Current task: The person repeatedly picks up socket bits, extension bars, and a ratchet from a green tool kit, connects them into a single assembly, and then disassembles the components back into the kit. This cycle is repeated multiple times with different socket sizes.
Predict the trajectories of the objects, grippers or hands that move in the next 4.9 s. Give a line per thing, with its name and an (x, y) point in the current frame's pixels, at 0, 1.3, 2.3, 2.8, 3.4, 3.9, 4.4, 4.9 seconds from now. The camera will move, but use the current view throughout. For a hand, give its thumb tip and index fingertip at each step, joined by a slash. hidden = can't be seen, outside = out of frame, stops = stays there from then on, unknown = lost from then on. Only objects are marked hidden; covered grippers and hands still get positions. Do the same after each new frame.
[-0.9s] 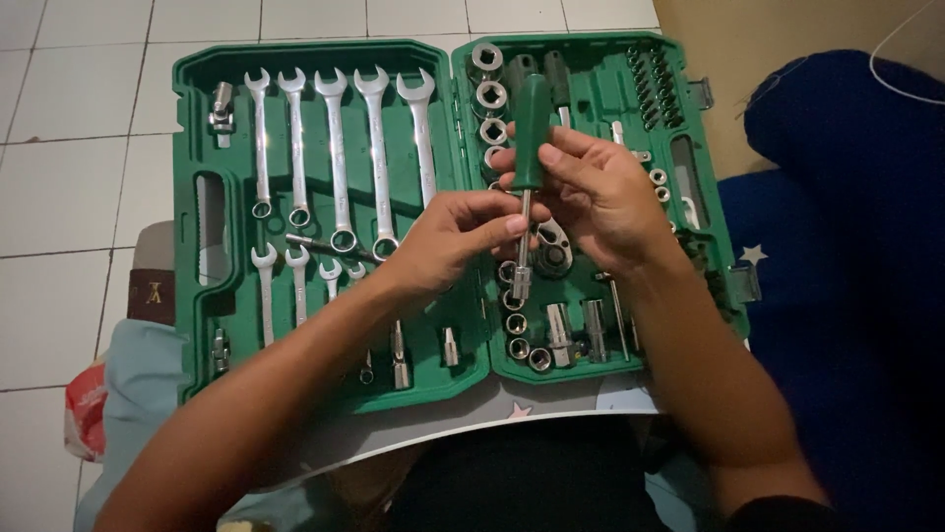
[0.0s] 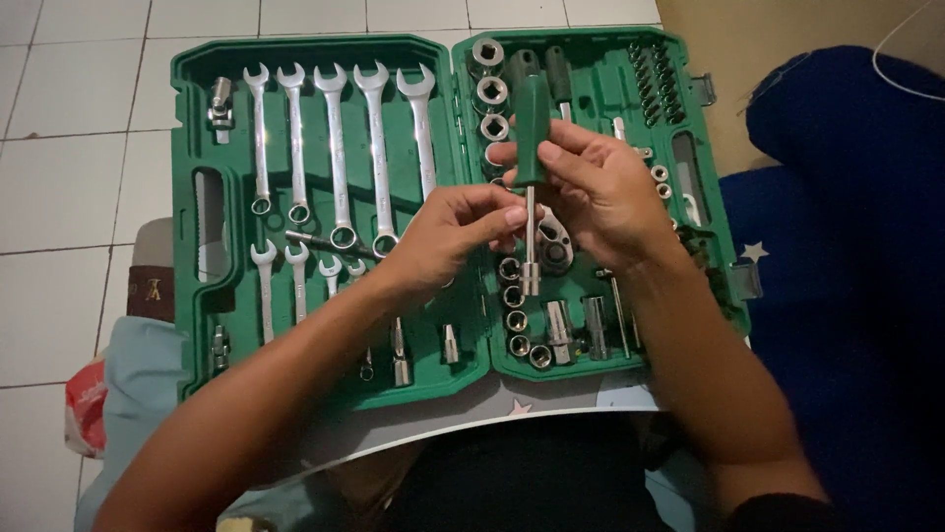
green-handled socket driver: (530, 171) (527, 169) (528, 169) (529, 174) (537, 175) (539, 169) (495, 210) (514, 242)
small chrome socket: (530, 279) (526, 278) (526, 277) (524, 284) (510, 285) (525, 250) (485, 130) (510, 133)
left hand: (522, 213)/(537, 217) (519, 203)/(543, 204) (517, 202)/(541, 212) (519, 209)/(544, 215) (519, 209)/(544, 213) (523, 222)/(522, 189) (484, 194)/(494, 185) (519, 205)/(515, 216)
right hand: (538, 144)/(513, 117) (539, 151)/(518, 117) (541, 150)/(524, 114) (538, 154)/(527, 121) (534, 161)/(525, 133) (547, 138)/(551, 79) (510, 179)/(496, 219) (506, 179)/(508, 201)

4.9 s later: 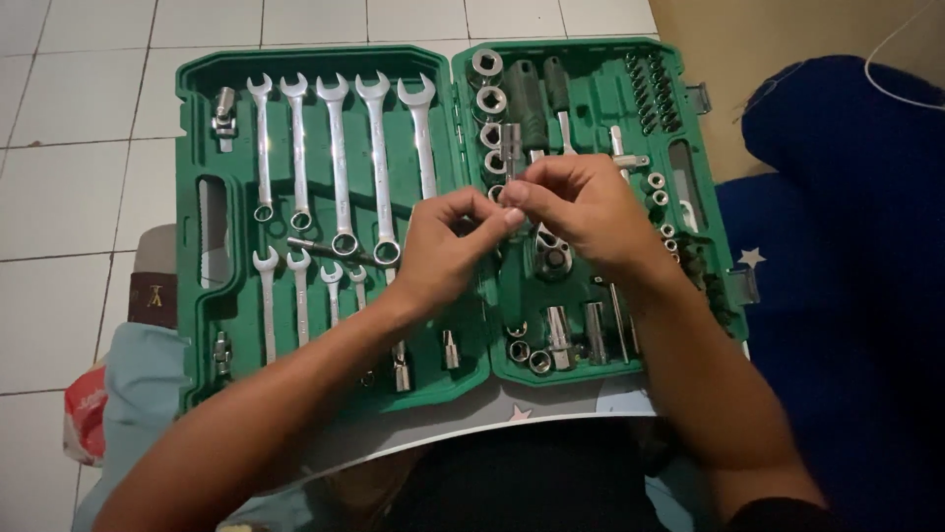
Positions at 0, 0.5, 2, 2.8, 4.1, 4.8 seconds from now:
green-handled socket driver: (514, 248) (523, 255) (530, 254) (528, 246) (536, 238) (514, 233)
small chrome socket: (509, 142) (508, 153) (517, 148) (502, 153) (527, 139) (556, 121)
left hand: (519, 213)/(515, 223) (524, 220)/(517, 239) (526, 222)/(530, 230) (501, 152)/(518, 140) (513, 243)/(513, 243) (516, 277)/(503, 286)
right hand: (505, 187)/(507, 208) (508, 189)/(511, 219) (512, 166)/(509, 207) (519, 167)/(497, 199) (548, 147)/(509, 160) (571, 132)/(531, 140)

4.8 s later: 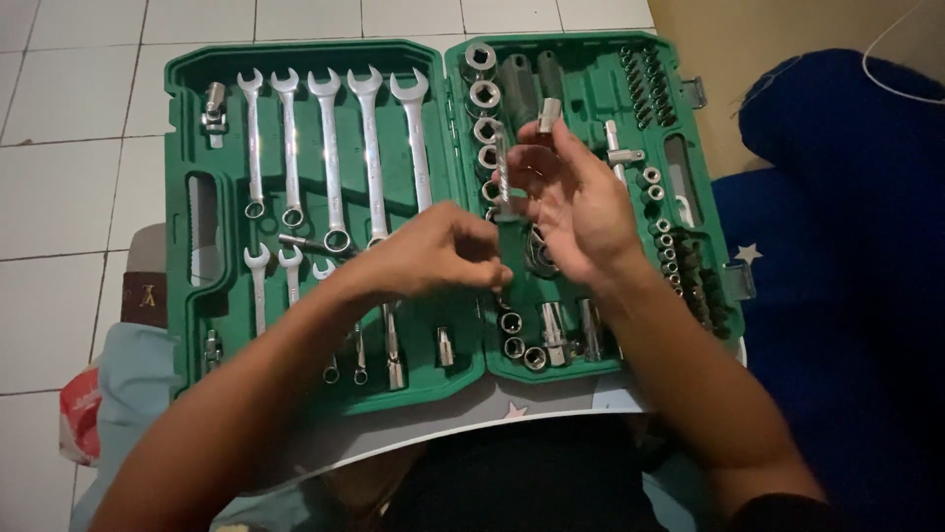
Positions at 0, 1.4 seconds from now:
green-handled socket driver: (508, 229) (492, 206)
small chrome socket: (549, 115) (546, 137)
left hand: (510, 273)/(497, 283) (498, 245)/(486, 257)
right hand: (565, 126)/(524, 135) (525, 150)/(533, 122)

